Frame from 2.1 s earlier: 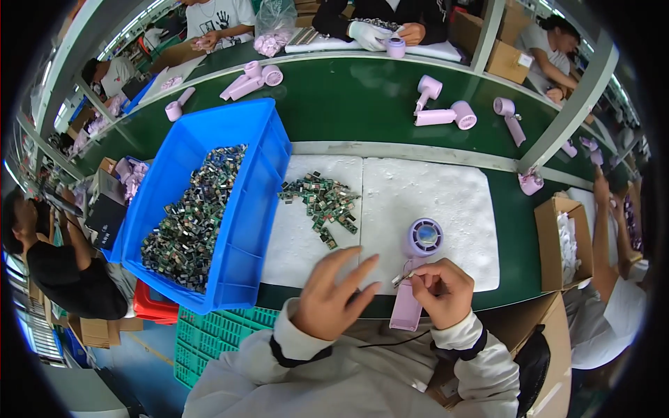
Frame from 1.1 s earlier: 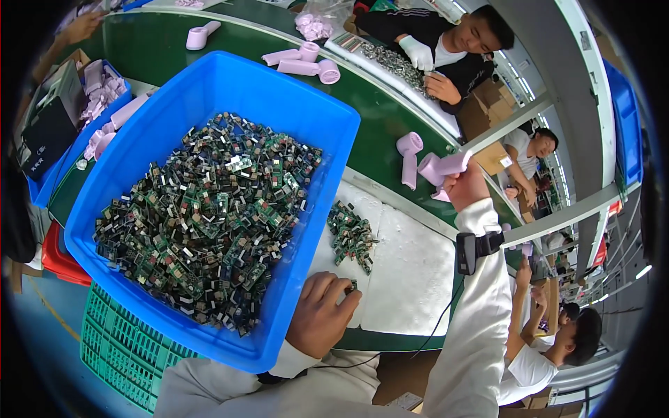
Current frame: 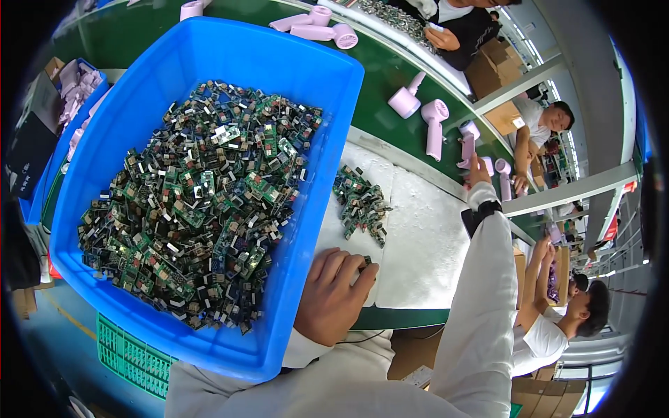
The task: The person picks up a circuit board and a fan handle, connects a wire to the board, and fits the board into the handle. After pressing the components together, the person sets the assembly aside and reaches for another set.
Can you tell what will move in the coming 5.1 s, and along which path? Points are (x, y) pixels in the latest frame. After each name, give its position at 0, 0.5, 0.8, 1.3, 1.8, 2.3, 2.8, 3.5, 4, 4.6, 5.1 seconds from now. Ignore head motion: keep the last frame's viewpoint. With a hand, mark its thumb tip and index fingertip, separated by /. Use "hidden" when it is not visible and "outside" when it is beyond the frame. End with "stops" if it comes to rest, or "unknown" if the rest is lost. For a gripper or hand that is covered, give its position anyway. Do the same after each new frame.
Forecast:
pink handheld fan body: (482, 165) (468, 218) (438, 275) (438, 278) (428, 276) (418, 283) (422, 296) (434, 299) (432, 299) (435, 299) (427, 291)
small green circuit board: (366, 263) (375, 273) (379, 276) (380, 283) (403, 283) (400, 279) (412, 295) (411, 299) (411, 285) stops
left hand: (365, 287)/(374, 270) (367, 288)/(376, 272) (364, 283)/(372, 270) (368, 278)/(369, 270) (390, 271)/(392, 257) (383, 282)/(392, 262) (384, 297)/(400, 281) (383, 302)/(401, 292) (391, 285)/(403, 273) stops
right hand: (470, 152)/(470, 162) (478, 232)/(475, 228) (414, 310)/(421, 288) (406, 287)/(409, 273) (404, 287)/(411, 276) (404, 292)/(408, 286) (404, 305)/(408, 297) (400, 304)/(405, 297) (398, 304)/(400, 297) (402, 298)/(407, 291) (411, 288)/(419, 284)

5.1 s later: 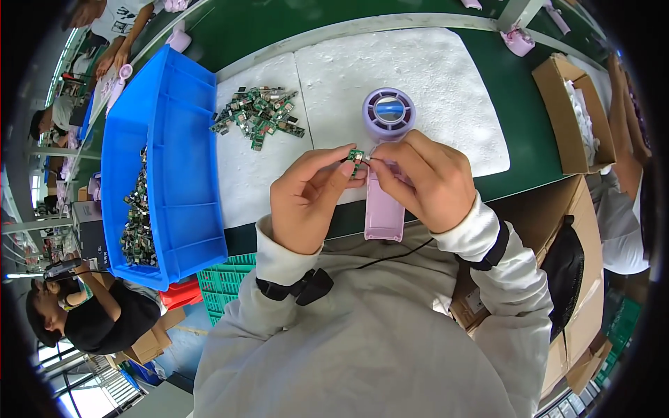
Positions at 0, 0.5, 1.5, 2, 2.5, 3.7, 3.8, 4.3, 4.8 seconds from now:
pink handheld fan body: (387, 162) (387, 161) (428, 148) (417, 157) (393, 161) (466, 129) (479, 80) (454, 4) outside
small green circuit board: (355, 159) (360, 162) (387, 165) (376, 163) (366, 167) (443, 95) (450, 37) outside hidden
left hand: (348, 172)/(353, 149) (350, 177)/(356, 152) (372, 180)/(377, 156) (360, 180)/(368, 158) (355, 183)/(361, 160) (320, 185)/(299, 147) (312, 183)/(289, 146) (311, 180)/(298, 152) (308, 186)/(303, 155)
right hand: (379, 166)/(384, 156) (381, 169)/(385, 160) (404, 162)/(403, 155) (397, 167)/(396, 156) (388, 173)/(384, 160) (449, 92)/(441, 95) (469, 31)/(460, 42) outside outside

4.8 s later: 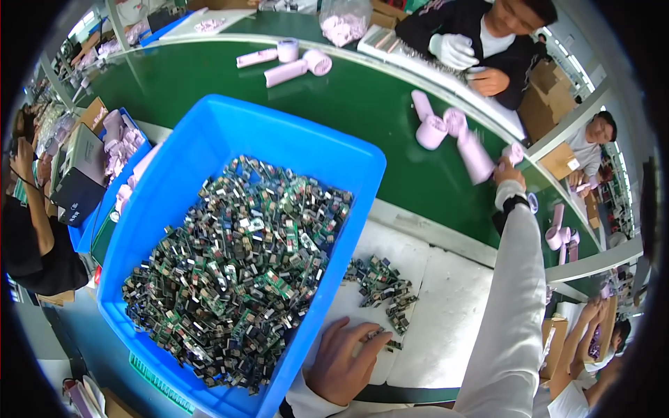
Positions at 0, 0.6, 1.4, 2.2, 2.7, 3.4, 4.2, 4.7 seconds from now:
pink handheld fan body: (511, 157) (521, 309) (427, 373) (435, 371) (435, 372) (439, 376) stops
small green circuit board: (383, 336) (384, 358) (385, 389) (384, 382) (389, 349) (405, 363) stops
left hand: (370, 354)/(389, 339) (366, 348)/(384, 333) (376, 391)/(395, 383) (375, 385)/(393, 378) (384, 361)/(393, 344) (396, 368)/(408, 351) (394, 369)/(415, 358) (398, 369)/(409, 352)
right hand: (495, 167)/(502, 157) (550, 282)/(543, 249) (402, 379)/(405, 359) (414, 368)/(417, 360) (414, 367)/(417, 359) (416, 372)/(422, 370) unknown

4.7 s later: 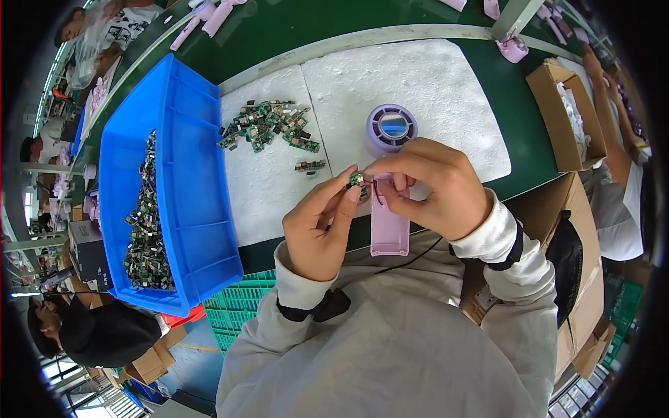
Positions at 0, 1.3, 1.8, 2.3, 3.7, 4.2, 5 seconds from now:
pink handheld fan body: (391, 176) (394, 171) (394, 172) (401, 174) (408, 176) (421, 16) hidden
pink handheld fan body: (222, 13) (222, 13) (222, 13) (222, 13) (222, 13) (222, 13) outside
small green circuit board: (358, 182) (359, 177) (365, 182) (377, 190) (386, 190) (414, 0) hidden
small green circuit board: (310, 165) (310, 165) (310, 165) (310, 165) (310, 165) (326, 173) hidden
left hand: (353, 196)/(351, 169) (357, 191)/(359, 166) (358, 195)/(362, 169) (363, 200)/(372, 177) (345, 211)/(334, 167) (356, 200)/(341, 170) (360, 200)/(352, 171)
right hand: (392, 192)/(381, 178) (381, 199)/(381, 187) (392, 188)/(391, 177) (398, 195)/(400, 180) (404, 185)/(404, 176) (415, 2)/(423, 1) outside

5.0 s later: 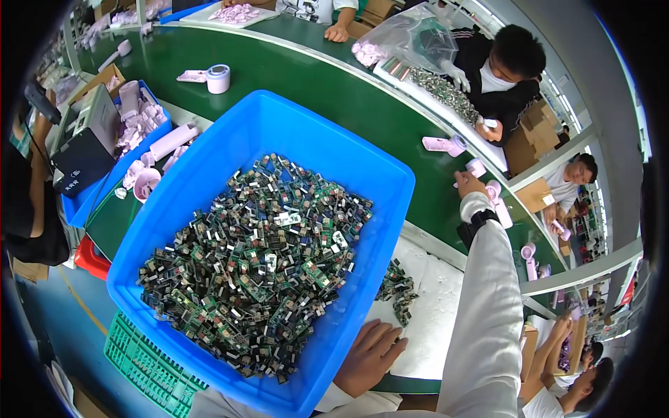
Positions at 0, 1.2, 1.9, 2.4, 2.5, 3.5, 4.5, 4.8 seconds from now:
pink handheld fan body: (470, 171) (437, 357) (426, 353) (433, 354) (432, 354) (435, 355) (431, 358) (426, 362)
small green circuit board: hidden hidden (397, 354) (397, 372) (394, 367) (410, 345) (412, 355) (414, 364)
left hand: (392, 359)/(403, 342) (372, 339)/(390, 328) (392, 354)/(390, 346) (393, 368)/(395, 361) (392, 362)/(391, 354) (398, 351)/(408, 335) (396, 355)/(407, 346) (396, 361)/(409, 355)
right hand: (457, 177)/(465, 174) (418, 363)/(420, 352) (411, 355)/(413, 350) (411, 347)/(416, 341) (412, 346)/(416, 339) (416, 353)/(415, 346) (414, 357)/(416, 351) (414, 364)/(417, 356)

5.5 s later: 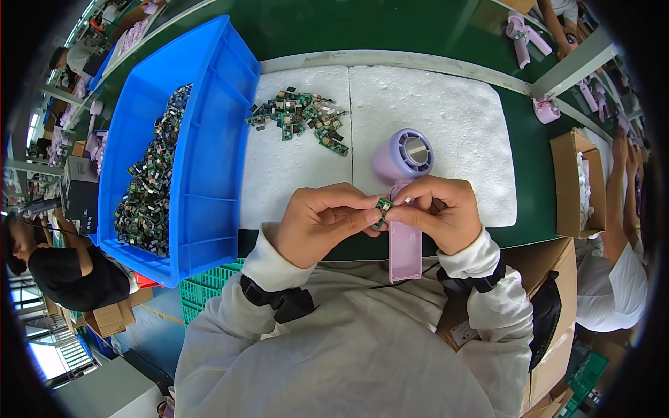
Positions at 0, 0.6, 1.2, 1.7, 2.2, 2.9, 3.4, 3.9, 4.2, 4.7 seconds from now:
pink handheld fan body: (405, 199) (405, 186) (415, 196) (421, 200) (421, 203) (386, 206) (383, 67) outside stops
pink handheld fan body: hidden hidden hidden (244, 25) (244, 25) (244, 25) (244, 25) (244, 25) (260, 17) (268, 18)
small green circuit board: (382, 211) (376, 188) (378, 190) (382, 191) (380, 197) (377, 199) hidden hidden hidden hidden
small green circuit board: hidden hidden hidden hidden hidden hidden (300, 137) (317, 162) (317, 153) (318, 154)
left hand: (367, 220)/(381, 201) (365, 201)/(372, 177) (368, 201)/(374, 179) (369, 202)/(377, 184) (363, 212)/(374, 191) (351, 194)/(350, 159) (307, 148)/(293, 119) (312, 184)/(310, 161) (322, 181)/(320, 156) (324, 181)/(317, 160)
right hand: (390, 214)/(394, 202) (394, 217)/(389, 204) (395, 209)/(396, 197) (397, 202)/(401, 190) (390, 210)/(393, 199) (395, 204)/(398, 192) (407, 85)/(414, 70) (364, 61)/(378, 37) (312, 35)/outside (348, 30)/(366, 3)

